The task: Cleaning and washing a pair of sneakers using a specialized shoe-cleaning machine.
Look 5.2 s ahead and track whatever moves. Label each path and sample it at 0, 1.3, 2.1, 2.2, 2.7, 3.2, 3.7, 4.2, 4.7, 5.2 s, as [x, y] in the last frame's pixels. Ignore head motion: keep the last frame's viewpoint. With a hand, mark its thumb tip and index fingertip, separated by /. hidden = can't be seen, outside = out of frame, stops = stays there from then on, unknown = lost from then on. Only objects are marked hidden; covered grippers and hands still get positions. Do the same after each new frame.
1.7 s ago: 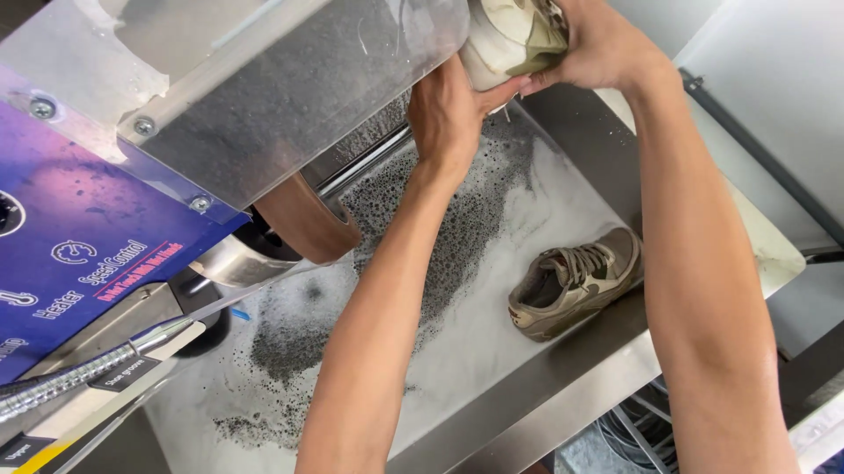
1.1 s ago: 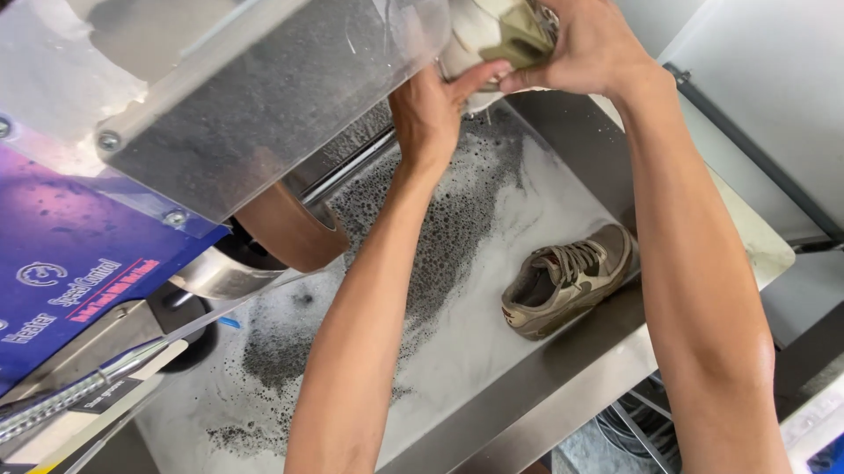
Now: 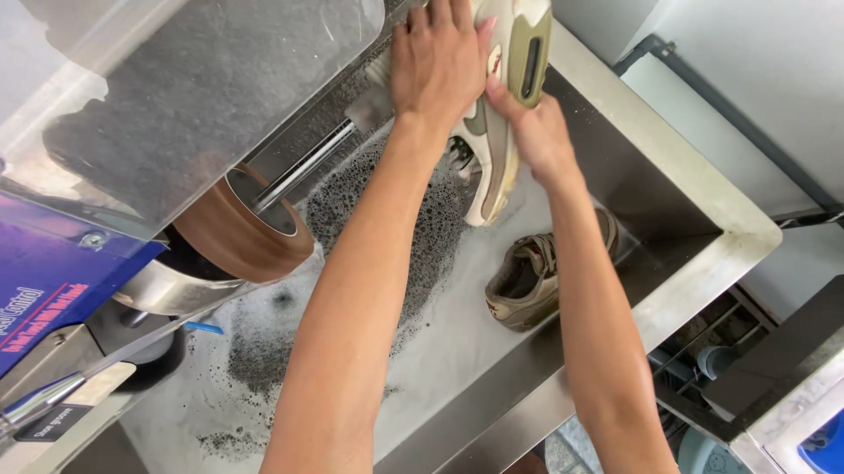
white and olive sneaker: [501, 112] [498, 137] [524, 366] [498, 422] outside outside outside [318, 449] [324, 405] [321, 418]
left hand: [492, 22]/outside [466, 12]/[436, 12] [466, 448]/[401, 365] outside/[410, 450] outside outside outside [265, 431]/[279, 410] [280, 421]/[283, 403] [259, 432]/[275, 419]
right hand: [491, 84]/[496, 94] [498, 104]/[488, 104] [557, 369]/[538, 320] [535, 431]/[507, 362] outside/[384, 447] outside outside/[312, 460] [336, 438]/[317, 419] [365, 397]/[337, 421] [340, 448]/[351, 393]

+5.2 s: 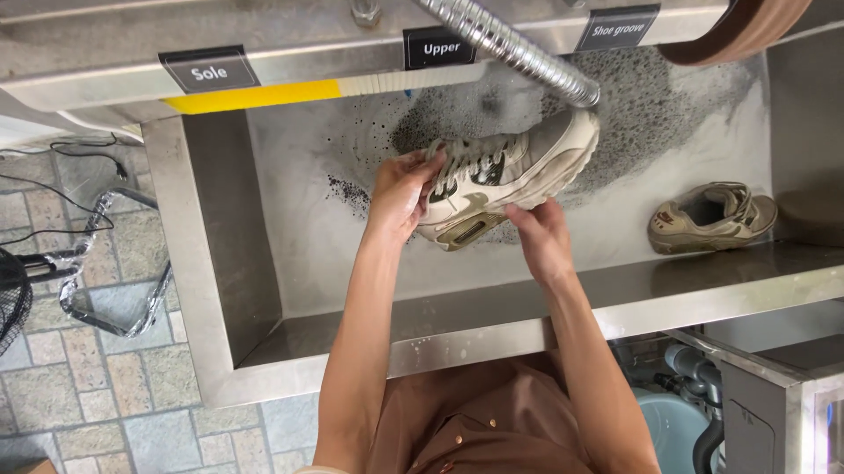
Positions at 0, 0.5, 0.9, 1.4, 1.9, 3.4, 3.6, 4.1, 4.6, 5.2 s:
white and olive sneaker: [501, 178] [497, 191] [497, 198] [430, 155] [378, 129] [499, 147] [457, 141] [408, 166] [405, 164] [404, 148]
left hand: [443, 156]/[448, 159] [475, 181]/[466, 187] [482, 201]/[467, 205] [414, 135]/[413, 130] [386, 144]/[372, 115] [483, 133]/[483, 141] [453, 144]/[437, 130] [385, 132]/[374, 135] [381, 128]/[374, 117] [387, 140]/[375, 113]
right hand: [506, 211]/[514, 181] [539, 179]/[521, 189] [551, 182]/[532, 185] [470, 177]/[454, 156] [393, 163]/[412, 129] [490, 164]/[497, 146] [448, 179]/[468, 132] [399, 167]/[419, 140] [400, 166]/[424, 138] [398, 175]/[419, 128]

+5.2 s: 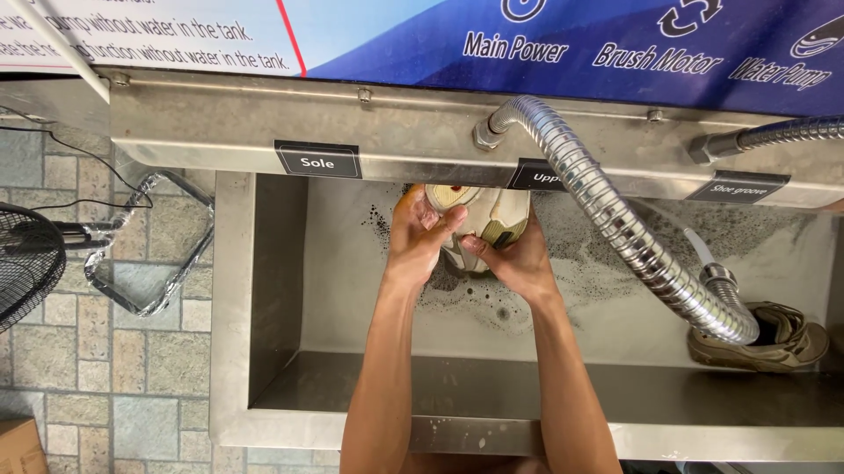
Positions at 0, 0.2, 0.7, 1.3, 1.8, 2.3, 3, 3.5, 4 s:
white and olive sneaker: [477, 217] [483, 214] [489, 214] [479, 248] [481, 219] [481, 219] [462, 224] [461, 218] [481, 254]
left hand: [465, 210]/[457, 178] [468, 215]/[457, 183] [472, 227]/[466, 188] [462, 206]/[456, 200] [468, 218]/[455, 180] [459, 222]/[453, 188] [421, 227]/[426, 178] [414, 207]/[422, 175] [460, 196]/[460, 191]
right hand: [464, 241]/[493, 195] [463, 241]/[498, 188] [470, 239]/[512, 184] [481, 222]/[498, 211] [465, 245]/[510, 187] [457, 247]/[531, 183] [464, 254]/[518, 191] [458, 256]/[518, 188] [484, 242]/[490, 216]

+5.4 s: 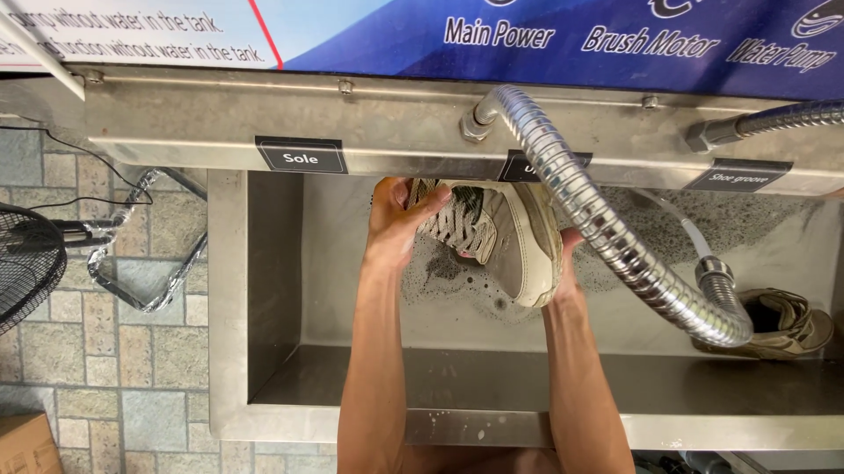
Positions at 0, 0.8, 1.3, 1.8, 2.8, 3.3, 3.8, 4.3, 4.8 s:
white and olive sneaker: [494, 230] [489, 224] [470, 214] [468, 207] [469, 211] [466, 211] [447, 245] [465, 243] [474, 220]
left hand: [448, 196]/[439, 173] [434, 189]/[423, 178] [422, 175]/[421, 164] [415, 173]/[411, 171] [396, 177]/[390, 169] [454, 216]/[432, 179] [439, 199]/[416, 166] [441, 197]/[424, 170] [446, 206]/[448, 174]
right hand: [582, 227]/[507, 196] [584, 221]/[500, 187] [563, 243]/[467, 194] [459, 242]/[464, 213] [501, 210]/[495, 232] [490, 208]/[499, 206] [452, 247]/[487, 185] [490, 243]/[505, 195] [518, 257]/[520, 188]

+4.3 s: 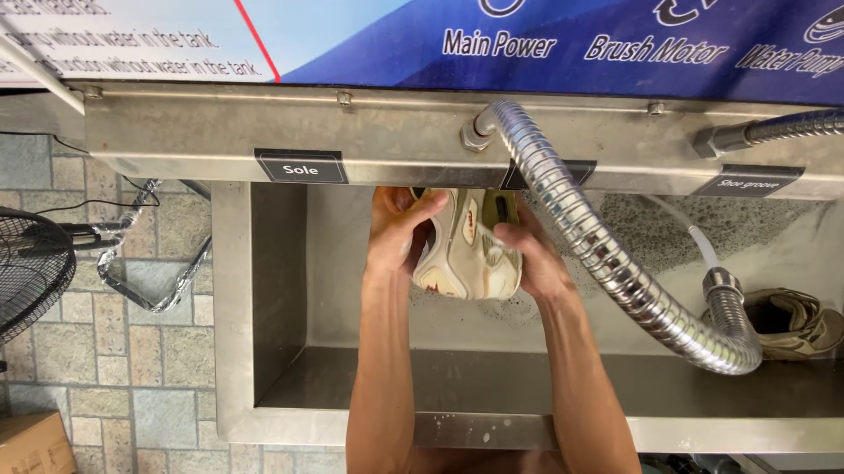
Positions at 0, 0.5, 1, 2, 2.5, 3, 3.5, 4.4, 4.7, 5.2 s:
white and olive sneaker: [466, 241] [474, 218] [481, 214] [468, 220] [484, 257] [494, 259] [500, 251] [486, 215] [483, 220] [481, 220]
left hand: [441, 196]/[423, 168] [445, 205]/[447, 171] [465, 206]/[447, 169] [459, 195]/[438, 171] [471, 202]/[469, 198] [468, 199]/[466, 188] [481, 215]/[468, 181] [441, 183]/[445, 166] [443, 181]/[455, 181] [454, 189]/[465, 208]
right hand: [490, 241]/[506, 192] [518, 256]/[522, 184] [475, 233]/[500, 198] [466, 249]/[479, 223] [478, 237]/[484, 220] [506, 237]/[500, 226] [523, 214]/[508, 209] [482, 249]/[505, 203] [497, 228]/[482, 199] [467, 259]/[499, 196]

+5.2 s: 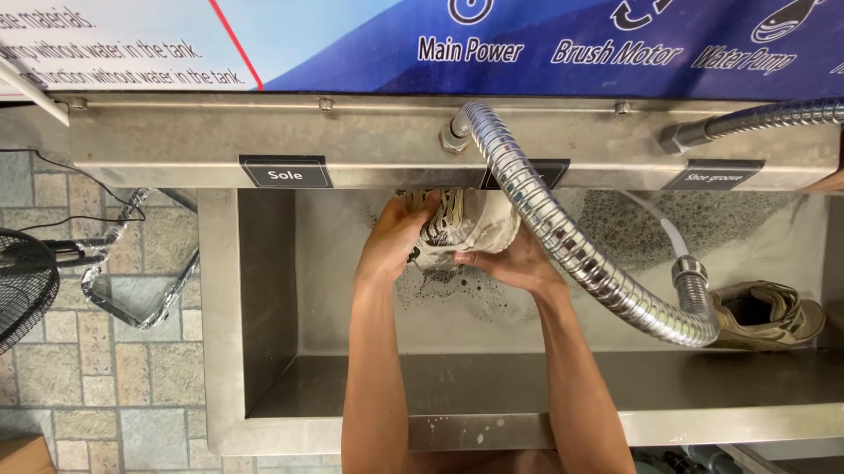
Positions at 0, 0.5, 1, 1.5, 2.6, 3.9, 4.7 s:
white and olive sneaker: [464, 224] [460, 248] [466, 233] [468, 223] [452, 226] [479, 251] [474, 222]
left hand: [436, 194]/[448, 212] [439, 191]/[436, 188] [441, 203]/[428, 178] [455, 246]/[445, 205] [445, 200]/[437, 183] [449, 199]/[444, 180] [456, 222]/[446, 196]
right hand: [451, 262]/[482, 200] [475, 217]/[488, 201] [520, 205]/[507, 199] [507, 214]/[500, 211] [454, 242]/[466, 212] [510, 208]/[480, 212] [492, 215]/[497, 193]

